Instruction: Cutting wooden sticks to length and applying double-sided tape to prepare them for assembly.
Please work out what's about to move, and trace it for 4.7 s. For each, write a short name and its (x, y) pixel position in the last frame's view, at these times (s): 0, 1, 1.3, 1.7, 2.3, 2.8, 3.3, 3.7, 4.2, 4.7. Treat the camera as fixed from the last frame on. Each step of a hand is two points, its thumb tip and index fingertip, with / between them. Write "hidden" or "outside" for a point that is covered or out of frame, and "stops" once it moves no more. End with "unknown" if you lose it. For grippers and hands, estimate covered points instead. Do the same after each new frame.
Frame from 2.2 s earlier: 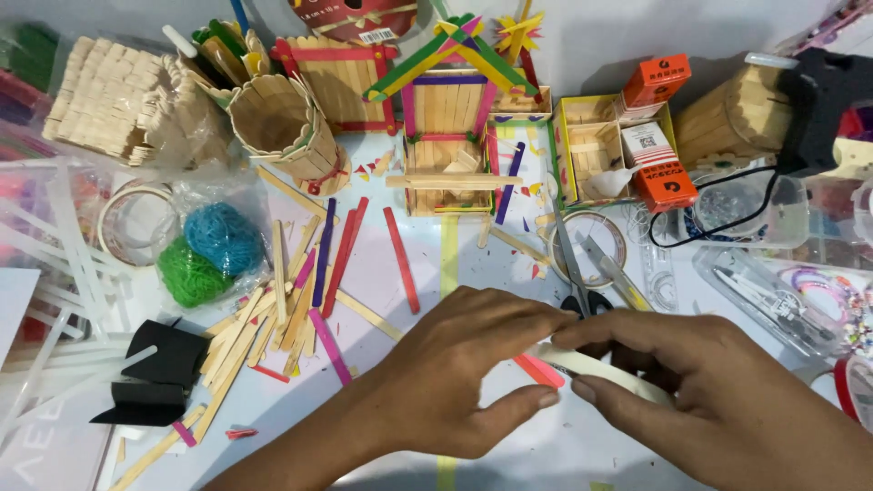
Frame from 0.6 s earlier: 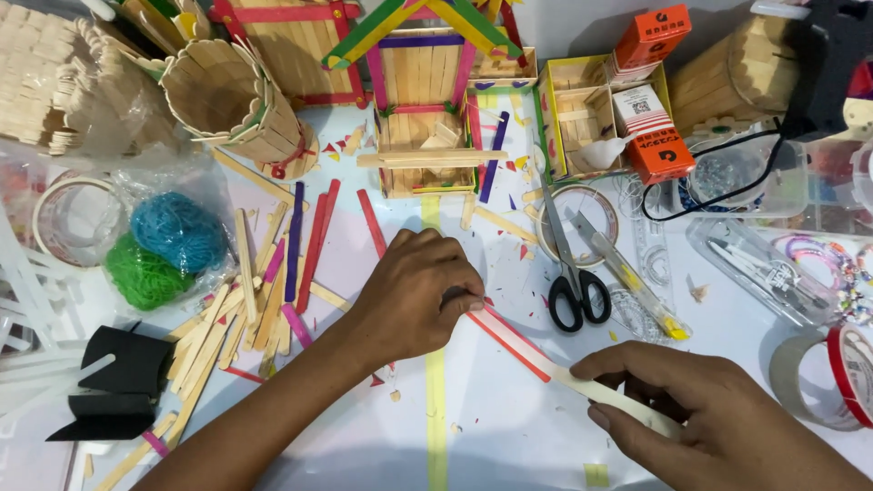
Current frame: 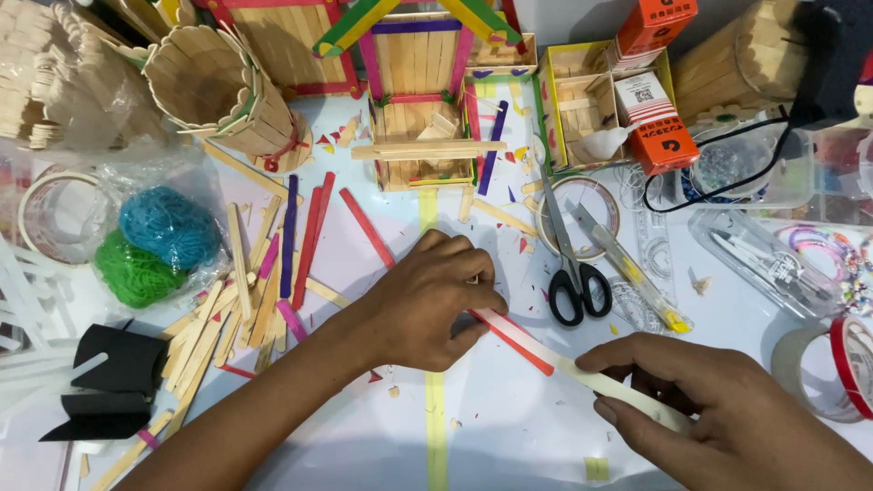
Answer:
white double-sided tape roll: (638, 401) (616, 390) (615, 388) hidden hidden hidden hidden hidden hidden hidden
pair of red craft sticks: (513, 340) (516, 336) (516, 335) (516, 329) (522, 323) (523, 322) (519, 321) (519, 320) (517, 322) (537, 328)
left hand: (486, 327)/(499, 318) (487, 326)/(500, 318) (488, 326)/(499, 318) (490, 324)/(501, 313) (489, 319)/(498, 315) (488, 319)/(498, 314) (488, 320)/(499, 314) (488, 320)/(500, 313) (489, 321)/(500, 314) (524, 388)/(522, 331)
right hand: (604, 410)/(580, 380) (584, 397)/(559, 367) (585, 395)/(560, 368) (576, 391)/(542, 358) (583, 380)/(553, 350) (595, 375)/(559, 351) (590, 372)/(555, 345) (584, 370)/(555, 345) (581, 368)/(555, 353) (593, 367)/(554, 349)

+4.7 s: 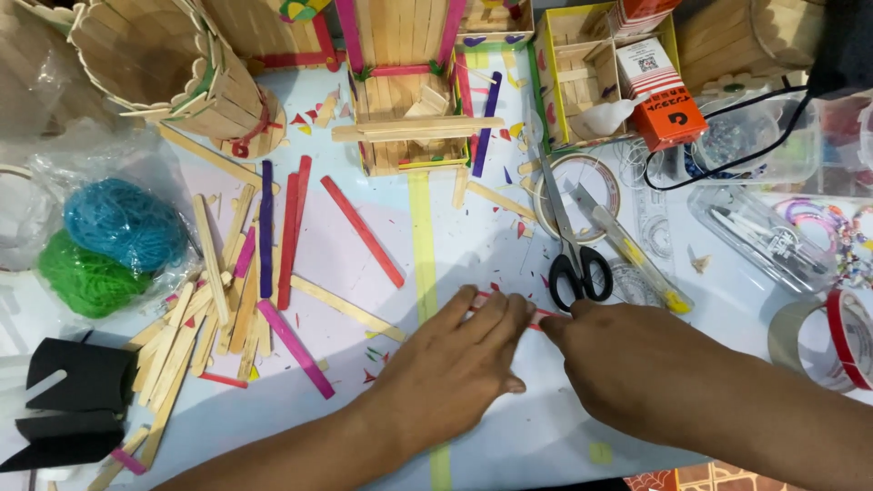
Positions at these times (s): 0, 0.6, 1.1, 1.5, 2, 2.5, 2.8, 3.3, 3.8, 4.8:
white double-sided tape roll: hidden hidden hidden hidden (653, 300) (631, 230) (578, 220) (569, 221) (561, 217) (527, 225)
pair of red craft sticks: (535, 318) (521, 314) (517, 314) (542, 320) (520, 318) (566, 354) (551, 350) (549, 348) (543, 336) (515, 344)
left hand: (522, 379)/(518, 321) (514, 388)/(499, 299) (481, 321)/(485, 287) (533, 331)/(528, 309) (525, 338)/(492, 334) (575, 421)/(535, 292) (538, 376)/(534, 284) (552, 381)/(527, 274) (540, 363)/(524, 268) (534, 318)/(507, 225)
right hand: (592, 354)/(550, 336) (591, 356)/(558, 350) (588, 363)/(559, 351) (589, 381)/(550, 335) (654, 380)/(609, 310) (586, 310)/(610, 296) (552, 311)/(566, 289) (545, 314)/(557, 292) (535, 311)/(547, 290) (508, 318)/(517, 291)

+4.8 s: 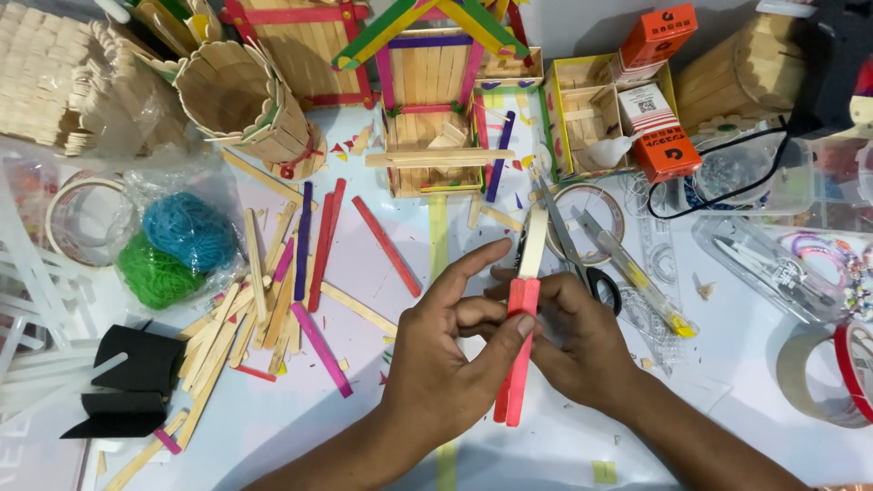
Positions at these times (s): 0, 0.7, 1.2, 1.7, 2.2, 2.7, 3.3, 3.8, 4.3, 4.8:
white double-sided tape roll: (532, 245) (535, 270) (540, 286) (541, 282) (543, 278) (545, 271) (540, 278) (534, 267) (544, 255) (546, 271)
pair of red craft sticks: (516, 351) (510, 373) (515, 381) (509, 386) (507, 388) (510, 368) (496, 382) (493, 375) (502, 362) (544, 340)
left hand: (530, 322)/(509, 241) (536, 335)/(523, 245) (541, 348)/(504, 230) (536, 352)/(513, 236) (536, 356)/(517, 245) (540, 327)/(532, 337) (536, 327)/(530, 353) (528, 321)/(518, 350) (529, 329)/(528, 341) (548, 350)/(544, 362)
right hand: (513, 330)/(522, 305) (572, 284)/(568, 245) (562, 260)/(530, 241) (563, 247)/(533, 236) (562, 245)/(537, 231) (565, 243)/(541, 229) (571, 243)/(535, 234) (546, 241)/(534, 224) (563, 228)/(547, 215) (573, 227)/(549, 220)

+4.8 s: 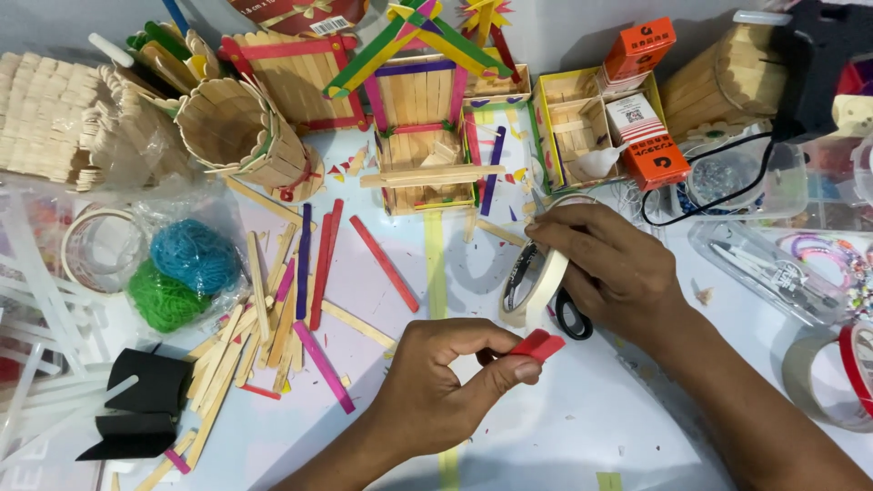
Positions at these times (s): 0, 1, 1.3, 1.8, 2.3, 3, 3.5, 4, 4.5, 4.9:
white double-sided tape roll: (533, 282) (551, 270) (545, 271) (543, 277) (529, 276) (526, 269) (522, 266) (522, 267) (523, 272) (521, 276)
pair of red craft sticks: (532, 351) (503, 378) (519, 340) (508, 358) (493, 384) (491, 376) (488, 369) (483, 366) (488, 373) (486, 377)
black-handled scissors: (572, 311) (572, 311) (572, 311) (572, 311) (572, 311) (574, 282) (591, 286) (641, 387) (598, 381) (591, 371)
left hand: (536, 360)/(534, 372) (529, 355)/(529, 356) (527, 348)/(536, 343) (522, 332)/(526, 351) (518, 334)/(525, 340) (514, 328)/(524, 331) (510, 325)/(518, 326) (505, 322)/(517, 320) (511, 329)/(520, 330) (513, 332)/(521, 334)
right hand: (558, 238)/(534, 232) (565, 221)/(555, 216) (560, 226)/(549, 219) (557, 234)/(542, 224) (529, 250)/(528, 231) (586, 330)/(596, 288) (612, 328)/(601, 284) (678, 454)/(633, 397) (617, 431)/(584, 382) (605, 421)/(571, 367)

